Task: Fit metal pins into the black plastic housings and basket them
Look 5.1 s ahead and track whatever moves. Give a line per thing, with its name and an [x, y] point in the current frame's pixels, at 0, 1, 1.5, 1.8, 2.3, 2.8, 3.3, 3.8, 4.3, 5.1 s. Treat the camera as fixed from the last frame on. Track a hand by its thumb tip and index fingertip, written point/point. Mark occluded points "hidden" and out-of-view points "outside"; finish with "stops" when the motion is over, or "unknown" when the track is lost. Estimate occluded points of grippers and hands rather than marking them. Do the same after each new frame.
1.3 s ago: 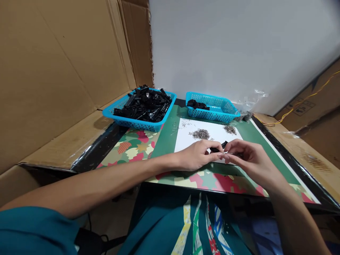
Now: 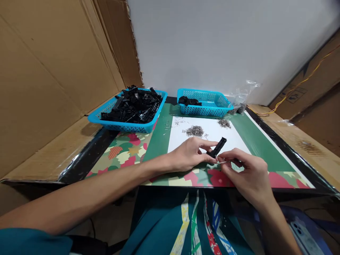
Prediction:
thin metal rod tool: [224, 162] [224, 167] [223, 166] [222, 166] [223, 170] [224, 170] [226, 166] [227, 165] [227, 168] [225, 174]
left hand: [216, 163]/[228, 147] [216, 164]/[225, 148] [215, 163]/[225, 151] [214, 163]/[228, 151] [213, 165]/[225, 149] [215, 166]/[226, 150] [212, 164]/[226, 151] [216, 165]/[228, 151] [219, 167]/[228, 159] [219, 169]/[225, 151]
right hand: [225, 162]/[220, 162] [222, 162]/[218, 166] [223, 160]/[217, 164] [222, 161]/[216, 164] [224, 167]/[217, 167] [223, 167]/[218, 169] [222, 164]/[215, 164] [221, 163]/[216, 164] [224, 163]/[218, 164] [223, 165]/[219, 171]

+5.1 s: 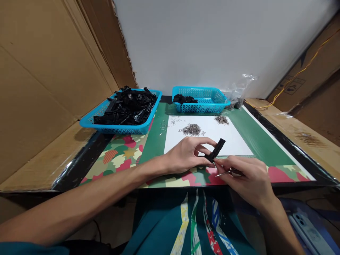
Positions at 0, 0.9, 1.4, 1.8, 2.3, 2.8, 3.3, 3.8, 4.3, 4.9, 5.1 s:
black plastic housing: [216, 150] [216, 151] [216, 150] [214, 148] [216, 149] [214, 151] [214, 153] [215, 155] [216, 154] [216, 155] [214, 157]
thin metal rod tool: [223, 173] [222, 173] hidden hidden hidden hidden [230, 148] [229, 148] [228, 150] [229, 148] [221, 149]
left hand: [216, 168]/[223, 148] [215, 167]/[221, 151] [215, 164]/[224, 155] [217, 151]/[216, 160] [216, 153]/[220, 148] [215, 154]/[216, 150] [216, 158]/[215, 157] [216, 161]/[215, 160] stops
right hand: [220, 164]/[217, 169] [219, 165]/[217, 170] [221, 162]/[214, 162] [229, 151]/[226, 144] [222, 152]/[223, 151] [237, 140]/[231, 147] [235, 137]/[233, 147] [231, 138]/[230, 148] [229, 139]/[230, 149] [234, 138]/[231, 146] [225, 140]/[223, 151]

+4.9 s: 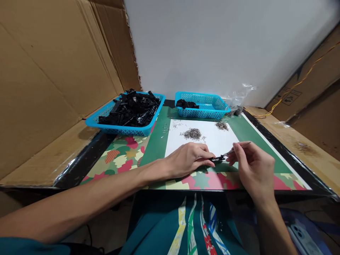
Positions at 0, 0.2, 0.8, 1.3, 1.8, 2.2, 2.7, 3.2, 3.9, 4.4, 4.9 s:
black plastic housing: [216, 159] [214, 161] [213, 161] [212, 160] [216, 148] [198, 108] [194, 106] hidden hidden hidden hidden
thin metal rod tool: [228, 153] [221, 154] [218, 155] [222, 152] [249, 151] [241, 155] [235, 151] [237, 150] [234, 153] [236, 151] [220, 149]
left hand: [215, 165]/[216, 166] [215, 166]/[216, 165] [214, 165]/[213, 167] [213, 165]/[215, 168] [214, 156]/[217, 149] [199, 109]/[197, 108] [202, 105]/[198, 106] [186, 91]/[183, 94] [155, 107]/[155, 107] [152, 102]/[149, 103] [172, 92]/[176, 92]
right hand: [233, 144]/[231, 152] [225, 146]/[223, 156] [221, 148]/[220, 157] [217, 151]/[217, 159] [251, 140]/[247, 153] [238, 147]/[235, 159] [236, 153]/[229, 162] [238, 154]/[233, 164] [235, 158]/[231, 167] [236, 155]/[233, 166] [222, 154]/[223, 161]

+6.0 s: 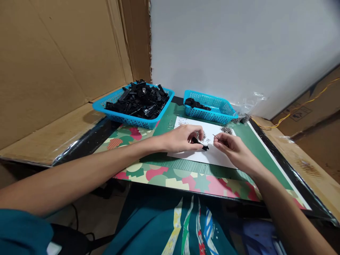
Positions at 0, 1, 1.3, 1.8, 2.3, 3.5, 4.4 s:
black plastic housing: [200, 144] [204, 141] [201, 140] [211, 150] [211, 150] [213, 155] [217, 162]
thin metal rod tool: hidden hidden hidden hidden [228, 184] [213, 192] [224, 186]
left hand: [203, 148]/[203, 144] [213, 143]/[212, 147] [214, 144]/[212, 146] [220, 154]/[216, 156] [214, 162]/[208, 141] [214, 166]/[214, 155] [210, 156]/[216, 156]
right hand: [213, 141]/[215, 147] [214, 143]/[213, 145] [215, 142]/[214, 145] [220, 155]/[216, 157] [217, 169]/[216, 166] [213, 174]/[210, 166] [217, 169]/[213, 165]

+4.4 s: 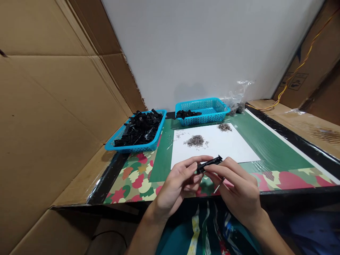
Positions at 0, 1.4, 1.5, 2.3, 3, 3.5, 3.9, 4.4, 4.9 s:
black plastic housing: [209, 164] [212, 174] [212, 174] [211, 173] [210, 167] [210, 169] [208, 167] [200, 154] [202, 154]
thin metal rod tool: [219, 186] [215, 156] [216, 156] [214, 160] hidden hidden hidden hidden hidden
left hand: [199, 162]/[210, 159] [210, 176]/[214, 172] [210, 177]/[215, 173] [210, 175]/[216, 173] [211, 173]/[210, 168] [212, 175]/[211, 169] [208, 173]/[209, 170] [203, 169]/[209, 171] [208, 169]/[212, 166]
right hand: [212, 171]/[204, 170] [210, 156]/[215, 167] [209, 157]/[215, 167] [209, 161]/[211, 169] [225, 127]/[232, 131] [226, 133]/[229, 134] [227, 133]/[231, 136] [226, 139]/[229, 143] [225, 149]/[225, 152]

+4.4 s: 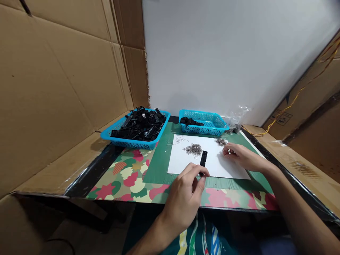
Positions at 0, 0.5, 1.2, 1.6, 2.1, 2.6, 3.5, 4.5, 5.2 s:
black plastic housing: [203, 161] [204, 162] [206, 163] [207, 165] [206, 165] [212, 178] [213, 181] [213, 176] [214, 177]
thin metal rod tool: hidden hidden hidden hidden hidden hidden hidden [239, 168] [226, 162]
left hand: [204, 176]/[209, 180] [208, 178]/[212, 176] [211, 177]/[214, 179] [211, 177]/[213, 183] [210, 178]/[212, 184] [211, 185]/[217, 174] [217, 189]/[220, 181] [211, 183]/[218, 177] [212, 185]/[218, 177]
right hand: [225, 153]/[226, 158] [223, 162]/[222, 165] [220, 174]/[220, 178] [212, 179]/[211, 179] [213, 177]/[212, 182] [222, 170]/[223, 176] [222, 174]/[223, 181] [251, 150]/[229, 164] [219, 162]/[220, 167]

